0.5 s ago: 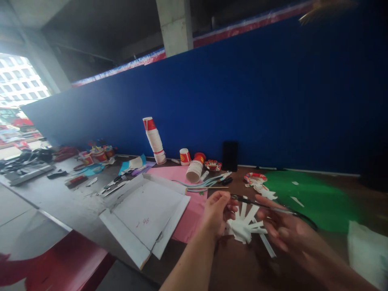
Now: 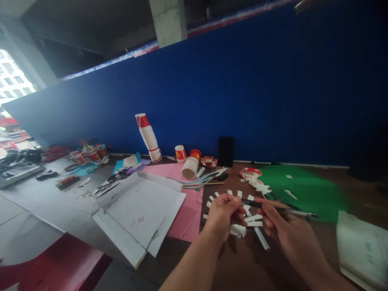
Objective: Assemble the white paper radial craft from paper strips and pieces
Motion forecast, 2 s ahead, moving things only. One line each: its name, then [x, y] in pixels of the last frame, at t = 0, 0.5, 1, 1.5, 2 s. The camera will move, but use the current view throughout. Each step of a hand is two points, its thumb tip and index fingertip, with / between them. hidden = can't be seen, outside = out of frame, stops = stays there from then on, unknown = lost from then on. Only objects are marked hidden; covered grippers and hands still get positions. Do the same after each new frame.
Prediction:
black pen: [283, 209] [304, 201] [298, 204] [294, 205] [293, 209]
pen cap: [246, 201] [206, 188] [209, 191] [218, 182] hidden
left hand: [243, 195]/[237, 204] [219, 183]/[214, 192] [213, 187]/[209, 187] [218, 183]/[217, 186] [228, 212]/[232, 211]
right hand: [262, 201]/[257, 207] [286, 196]/[277, 198] [283, 196]/[274, 197] [275, 201]/[272, 200] [269, 203]/[266, 203]

